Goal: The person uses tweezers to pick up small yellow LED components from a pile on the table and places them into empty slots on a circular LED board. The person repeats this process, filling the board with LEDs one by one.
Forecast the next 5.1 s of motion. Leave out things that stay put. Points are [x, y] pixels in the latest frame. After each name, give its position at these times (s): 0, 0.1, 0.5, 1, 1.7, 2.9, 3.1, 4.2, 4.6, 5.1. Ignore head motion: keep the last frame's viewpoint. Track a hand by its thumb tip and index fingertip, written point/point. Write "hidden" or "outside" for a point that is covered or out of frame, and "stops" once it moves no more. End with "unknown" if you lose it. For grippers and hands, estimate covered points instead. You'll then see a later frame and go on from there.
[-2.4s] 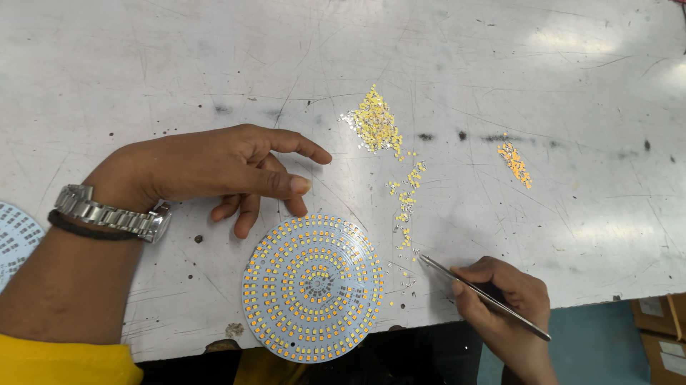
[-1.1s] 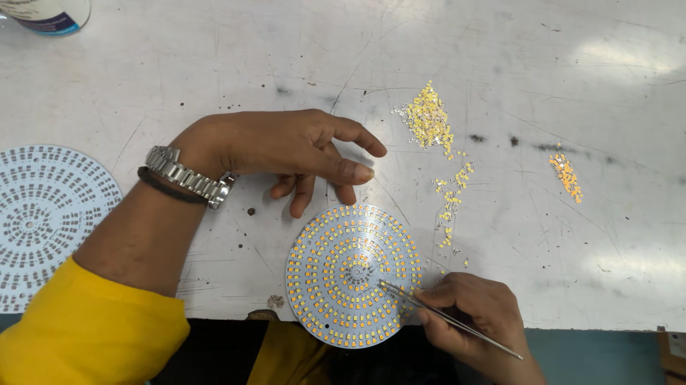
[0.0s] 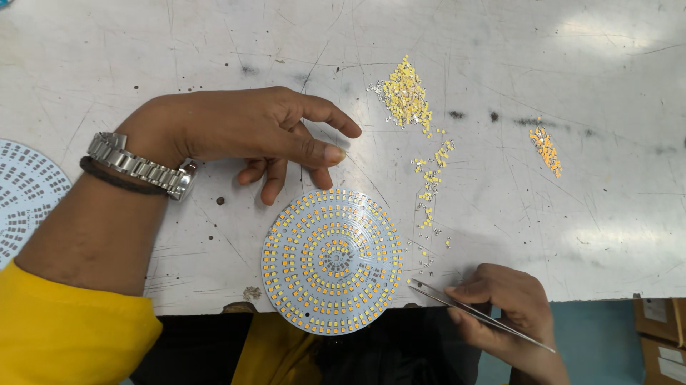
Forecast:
metal tweezers: [482, 318] [479, 316] [477, 317] [451, 315] [480, 304] [444, 311] [444, 310] [476, 274] [435, 295] [464, 287]
right hand: [449, 310]/[457, 295] [446, 310]/[454, 294] [444, 312]/[452, 298] [418, 302]/[429, 295] [446, 291]/[455, 281] [410, 302]/[418, 290] [409, 305]/[418, 290] [446, 261]/[452, 255] [404, 293]/[411, 278] [429, 278]/[431, 266]

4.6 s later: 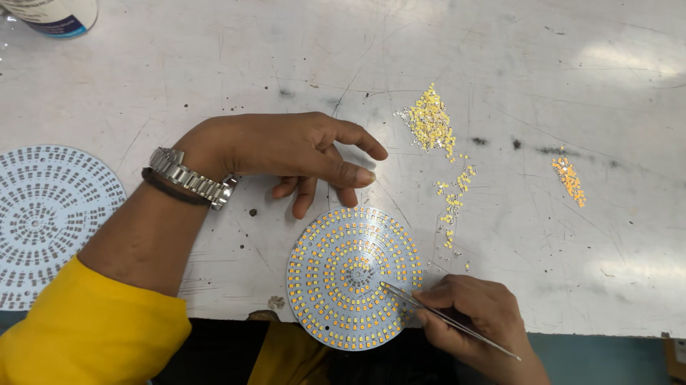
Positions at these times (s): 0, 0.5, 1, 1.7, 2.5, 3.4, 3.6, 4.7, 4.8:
metal tweezers: [451, 321] [482, 315] [499, 300] [503, 298] [464, 327] [559, 328] [532, 331] [547, 281] [549, 279]
left hand: [368, 179]/[381, 156] [364, 184]/[379, 159] [363, 185]/[374, 160] [362, 186]/[375, 160] [366, 182]/[380, 159] [238, 259]/[249, 199] [274, 360]/[295, 308] outside/[380, 346] unknown
right hand: [419, 316]/[427, 302] [445, 303]/[448, 291] [470, 283]/[476, 278] [473, 284]/[477, 276] [429, 320]/[439, 306] [557, 331]/[545, 316] [538, 336]/[524, 323] [527, 264]/[520, 260] [528, 262]/[523, 258]

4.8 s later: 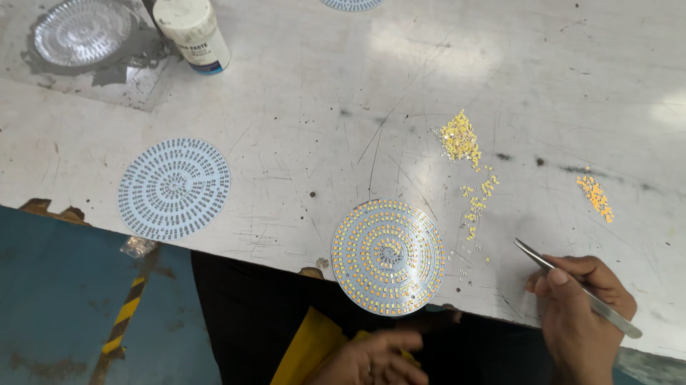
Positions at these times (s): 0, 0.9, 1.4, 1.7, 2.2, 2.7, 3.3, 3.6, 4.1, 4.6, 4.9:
metal tweezers: [578, 289] [584, 352] [526, 282] [547, 251] [525, 259] [619, 303] [516, 310] [498, 286] [522, 347] [542, 166] [516, 186]
round board with yellow LEDs: [388, 257] [388, 257] [376, 241] [368, 238] [373, 235] [379, 237] [378, 238] [364, 222] [356, 215] stops
right hand: [555, 271]/[550, 268] [574, 335]/[560, 322] [526, 266]/[514, 275] [547, 244]/[531, 258] [527, 248]/[517, 263] [616, 291]/[593, 306] [513, 299]/[501, 300] [498, 275]/[483, 283] [521, 343]/[505, 336] [531, 163]/[525, 172] [501, 177]/[493, 185]

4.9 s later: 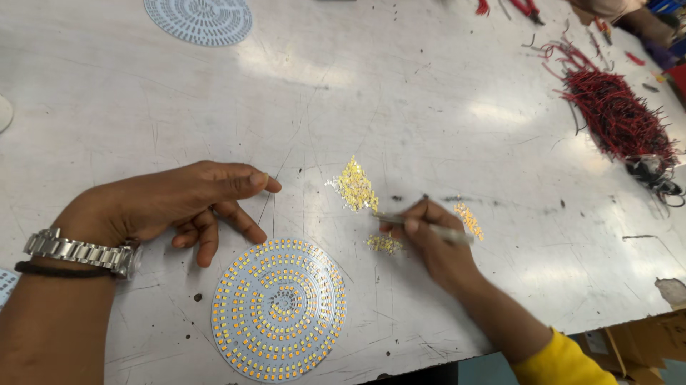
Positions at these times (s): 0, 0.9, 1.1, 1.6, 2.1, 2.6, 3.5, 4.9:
metal tweezers: [422, 227] [451, 307] [447, 377] [413, 165] [482, 272] [449, 312] [453, 313] [484, 296]
small cluster of loose yellow LEDs: [384, 244] [383, 274] [391, 280] stops
left hand: [269, 173]/[274, 192] [283, 177]/[283, 194] [284, 178]/[283, 194] [282, 188]/[278, 199] [284, 187]/[278, 199] [293, 188]/[279, 195] [294, 190]/[279, 195] [287, 193]/[281, 196]
right hand: [409, 221]/[403, 227] [441, 307]/[426, 300] [438, 375]/[423, 365] [403, 163]/[398, 170] [466, 269]/[454, 270] [423, 302]/[428, 296] [425, 300]/[431, 297] [463, 281]/[461, 277]

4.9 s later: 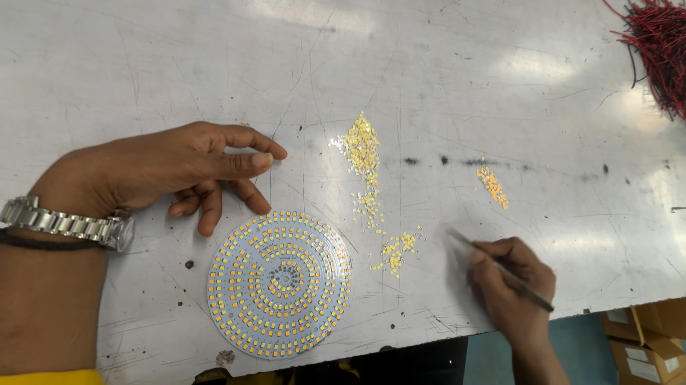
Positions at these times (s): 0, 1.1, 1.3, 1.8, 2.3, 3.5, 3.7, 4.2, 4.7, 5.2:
metal tweezers: [501, 269] [469, 277] [450, 314] [454, 332] [436, 337] [401, 337] [410, 334] [400, 339] [415, 340] [437, 295]
round board with yellow LEDs: [280, 284] [280, 284] [280, 284] [280, 284] [280, 284] [293, 300] [296, 310] [296, 318] [295, 321] [295, 327]
left hand: [274, 157]/[278, 159] [274, 167]/[282, 163] [282, 170]/[284, 163] [278, 178]/[290, 168] [285, 177]/[289, 169] [287, 171]/[298, 156] [308, 189]/[318, 174] [325, 208]/[336, 192] [326, 213]/[342, 198] [327, 228]/[342, 205]
right hand: [478, 253]/[476, 249] [447, 265]/[451, 259] [427, 290]/[433, 284] [425, 312]/[434, 309] [409, 323]/[419, 312] [385, 326]/[391, 318] [388, 324]/[394, 314] [368, 329]/[376, 315] [381, 328]/[387, 314] [410, 286]/[414, 276]

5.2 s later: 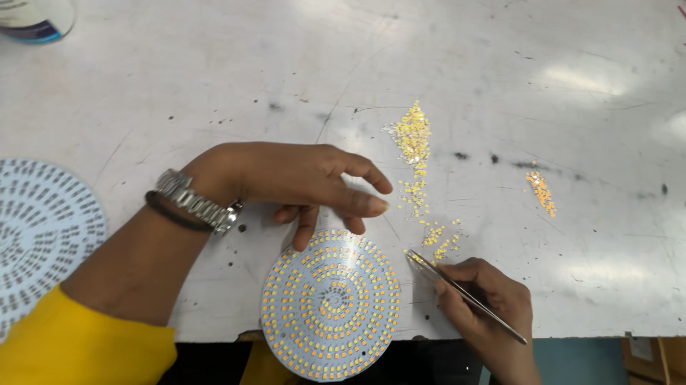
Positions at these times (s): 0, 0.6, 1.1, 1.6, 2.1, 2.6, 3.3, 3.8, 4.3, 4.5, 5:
metal tweezers: [467, 297] [461, 297] [470, 297] [427, 328] [468, 323] [515, 338] [484, 283] [475, 287] [476, 315] [460, 341] [463, 346]
round board with yellow LEDs: [331, 305] [333, 303] [333, 303] [333, 303] [333, 303] [333, 310] [306, 279] [321, 269] [322, 263] [329, 260] [345, 264]
left hand: [377, 210]/[384, 193] [376, 209]/[382, 192] [380, 209]/[384, 193] [392, 215]/[390, 199] [392, 212]/[389, 194] [363, 210]/[349, 192] [248, 138]/[249, 105] [207, 272]/[211, 215] [273, 216]/[245, 160] [285, 214]/[262, 153] [301, 260]/[270, 181]
right hand: [440, 284]/[444, 275] [433, 287]/[440, 275] [438, 289]/[441, 278] [393, 331]/[396, 311] [429, 318]/[431, 302] [515, 333]/[497, 331] [487, 282]/[480, 289] [467, 278]/[457, 281] [469, 310]/[455, 309] [461, 340]/[442, 329] [439, 331]/[450, 319]

